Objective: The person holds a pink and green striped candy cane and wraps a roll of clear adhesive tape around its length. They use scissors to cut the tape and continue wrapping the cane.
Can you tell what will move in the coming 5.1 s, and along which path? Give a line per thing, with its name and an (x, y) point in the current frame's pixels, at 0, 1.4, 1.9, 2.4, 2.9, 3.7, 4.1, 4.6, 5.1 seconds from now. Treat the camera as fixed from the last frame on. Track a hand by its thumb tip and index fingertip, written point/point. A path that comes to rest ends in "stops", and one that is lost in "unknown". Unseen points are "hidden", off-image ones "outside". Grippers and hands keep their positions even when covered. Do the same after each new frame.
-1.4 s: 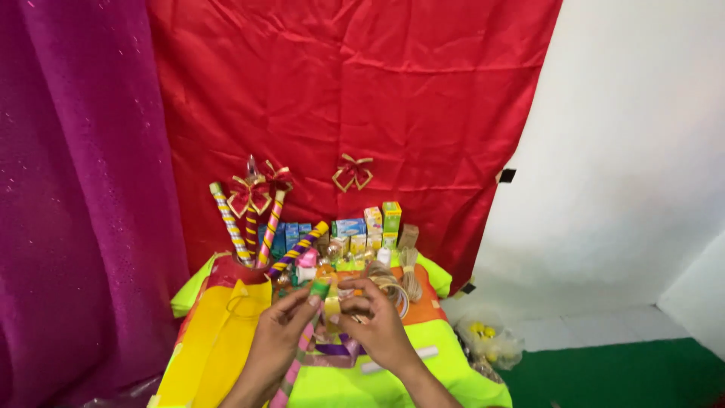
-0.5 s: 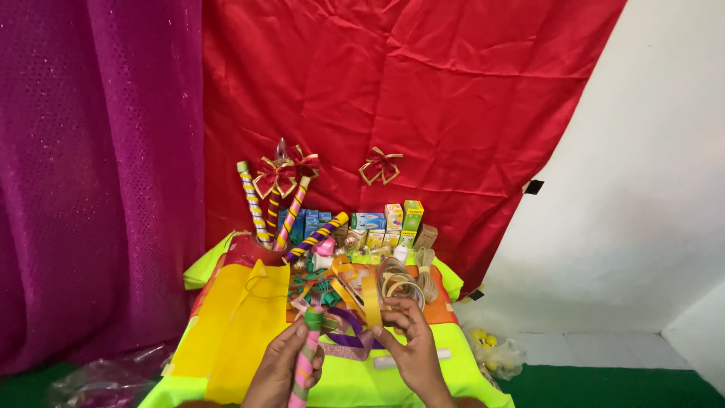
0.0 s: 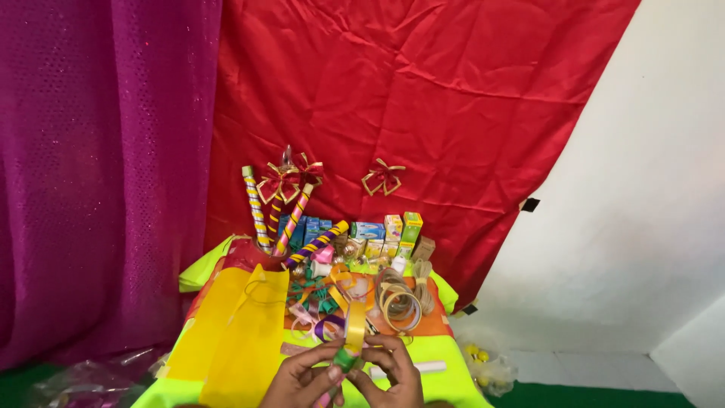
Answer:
pink and green striped candy cane tube: (332, 383) outside outside outside (289, 403) (281, 393) (292, 398) (303, 403) (302, 407)
roll of clear adhesive tape: (356, 330) (361, 405) outside (364, 358) (390, 301) (398, 326) (393, 328) stops
left hand: (340, 373)/(349, 359) outside/(349, 399) unknown
right hand: (345, 372)/(365, 343) (371, 381)/(366, 382) (379, 404)/(374, 361) (383, 349)/(393, 318) (405, 298)/(420, 294) (417, 324)/(429, 318) (385, 339)/(395, 318) (328, 373)/(341, 341) (325, 383)/(342, 343)

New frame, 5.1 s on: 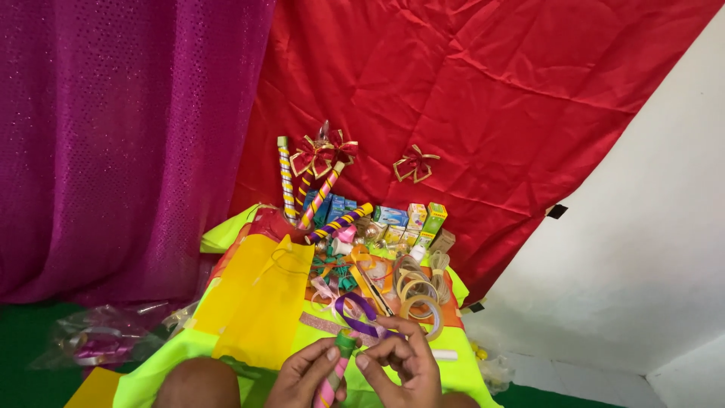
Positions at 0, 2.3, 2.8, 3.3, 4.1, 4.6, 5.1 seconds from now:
pink and green striped candy cane tube: (332, 379) hidden outside outside (298, 357) (319, 311) (321, 310)
right hand: (358, 358)/(377, 323) (406, 386)/(412, 374) outside/(387, 401) outside/(393, 387) outside/(389, 407) outside/(397, 385) outside/(391, 385)

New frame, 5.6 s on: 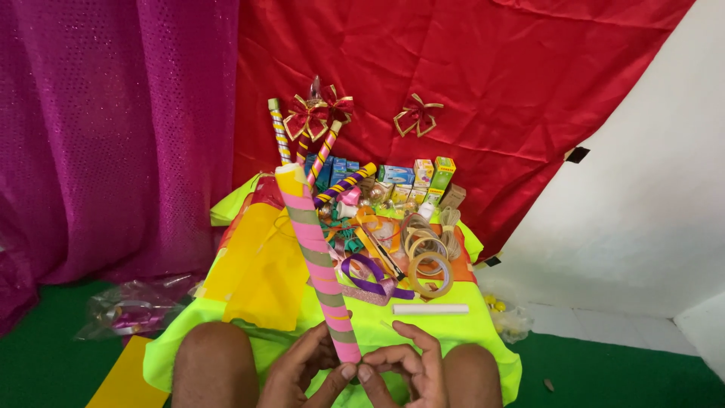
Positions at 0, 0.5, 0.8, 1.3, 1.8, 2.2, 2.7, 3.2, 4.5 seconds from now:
pink and green striped candy cane tube: (322, 270) (318, 274) (324, 277) (325, 280) (337, 275) (330, 275) (328, 271) (337, 272) (334, 276)
left hand: (357, 367)/(348, 315) (349, 356)/(350, 321) (353, 362)/(355, 324) (364, 376)/(353, 328) (366, 375)/(361, 324) (358, 369)/(349, 319) (356, 377)/(349, 321) (364, 386)/(358, 327) (377, 399)/(365, 335)
right hand: (359, 370)/(394, 327) (362, 371)/(395, 334) (365, 373)/(400, 339) (373, 379)/(408, 340) (376, 377)/(410, 343) (414, 365)/(418, 360) outside/(385, 388) (377, 396)/(380, 389) (383, 385)/(388, 385)

